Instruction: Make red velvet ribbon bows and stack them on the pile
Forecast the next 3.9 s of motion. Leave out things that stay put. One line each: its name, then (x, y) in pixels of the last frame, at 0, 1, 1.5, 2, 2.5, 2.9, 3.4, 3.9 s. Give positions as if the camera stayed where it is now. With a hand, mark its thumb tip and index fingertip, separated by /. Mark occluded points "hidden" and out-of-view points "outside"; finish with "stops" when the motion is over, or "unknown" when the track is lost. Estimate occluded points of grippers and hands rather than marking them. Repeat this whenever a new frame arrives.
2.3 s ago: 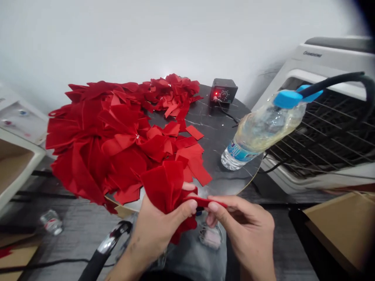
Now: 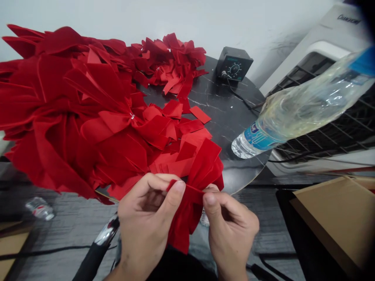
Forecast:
red velvet ribbon bow: (192, 191) (194, 192) (194, 191) (194, 184) (189, 181) (190, 179) (196, 188) (182, 193)
short red velvet strip: (193, 190) (195, 192) (193, 188) (191, 190) (183, 190) (186, 191) (185, 199) (181, 203)
left hand: (180, 179)/(170, 195) (179, 181)/(171, 197) (176, 182)/(171, 195) (175, 178)/(171, 192) (164, 174)/(164, 183) (174, 168)/(168, 176) (182, 193)/(185, 184) (186, 203)/(188, 183)
right hand: (201, 194)/(199, 208) (203, 197)/(202, 211) (202, 192)/(204, 194) (201, 195)/(203, 198) (193, 200)/(194, 202) (194, 202)/(196, 206) (189, 205)/(192, 197) (188, 208)/(186, 210)

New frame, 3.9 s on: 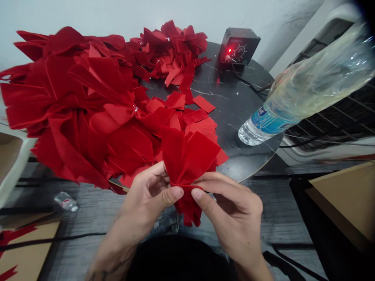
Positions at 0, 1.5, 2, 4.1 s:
red velvet ribbon bow: (186, 178) (186, 188) (187, 187) (193, 179)
short red velvet strip: (186, 187) (184, 182) (185, 187) (198, 178)
left hand: (191, 186)/(193, 168) (177, 194)/(195, 169) (209, 212)/(206, 179) (197, 174)/(196, 181)

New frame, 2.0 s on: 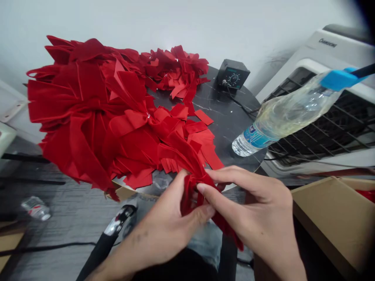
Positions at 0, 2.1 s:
red velvet ribbon bow: (195, 186) (199, 180)
short red velvet strip: (192, 186) (203, 179)
left hand: (213, 206)/(209, 180) (202, 176)/(200, 182)
right hand: (206, 188)/(206, 179) (212, 180)/(213, 174)

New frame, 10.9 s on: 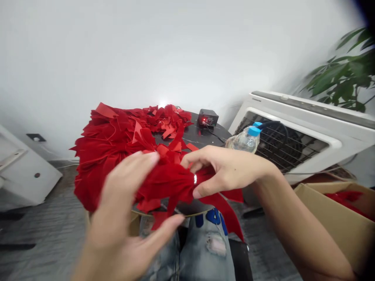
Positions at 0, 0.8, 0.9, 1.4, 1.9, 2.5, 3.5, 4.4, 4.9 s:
red velvet ribbon bow with silver tie: (190, 181) (159, 217) (154, 208) (174, 190) (177, 189) (176, 186) (181, 193) (184, 194) (184, 194)
short red velvet strip: hidden hidden hidden (209, 182) (210, 180) (195, 192) (202, 198) (204, 196) (205, 195)
right hand: (195, 199)/(188, 187) (205, 192)/(203, 185) (207, 185)/(205, 178) (208, 183)/(210, 176) (211, 184)/(211, 175) (203, 205)/(201, 185) (211, 201)/(207, 195) (211, 197)/(215, 196) (211, 194)/(216, 195)

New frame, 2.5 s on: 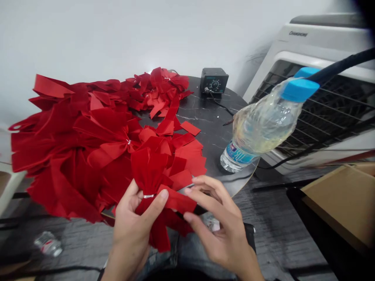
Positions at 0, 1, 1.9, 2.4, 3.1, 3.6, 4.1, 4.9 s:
red velvet ribbon bow with silver tie: (150, 195) (159, 202) (164, 202) (165, 202) (164, 206) (175, 198) (178, 197) (188, 198)
short red velvet strip: (178, 201) (190, 208) (193, 204) (195, 201) (198, 206) (183, 211) (183, 205) (189, 205)
left hand: (173, 186)/(158, 171) (180, 197)/(168, 184) (192, 207)/(176, 193) (185, 199)/(176, 193) (186, 200)/(178, 196) (200, 231)/(189, 192) unknown
right hand: (191, 215)/(185, 196) (204, 209)/(195, 208) (204, 203)/(208, 204) (204, 199)/(210, 201) (209, 201)/(215, 193) (200, 204)/(203, 200) (191, 201)/(193, 204) (198, 200)/(200, 204)

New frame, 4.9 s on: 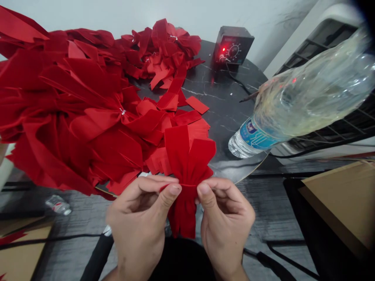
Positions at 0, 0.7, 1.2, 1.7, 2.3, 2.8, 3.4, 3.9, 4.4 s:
red velvet ribbon bow with silver tie: (187, 181) (189, 183) (186, 182) (191, 203) (162, 217) (173, 182) (179, 200) (176, 199) (169, 199)
short red velvet strip: (188, 189) (189, 196) (187, 204) hidden hidden (173, 185) (188, 200) (189, 195) (183, 197)
left hand: (177, 181)/(167, 191) (194, 199)/(187, 189) (191, 201)/(186, 190) (187, 218)/(193, 200) (135, 239)/(177, 181) (191, 194)/(186, 174) (184, 187)/(189, 173) (183, 181)/(183, 176) (182, 185)/(186, 173)
right hand: (199, 184)/(201, 188) (192, 189)/(195, 193) (195, 193)/(195, 201) (176, 218)/(187, 196) (205, 194)/(176, 181) (188, 180)/(182, 180) (195, 198)/(180, 192) (202, 192)/(186, 191) (194, 204)/(178, 191)

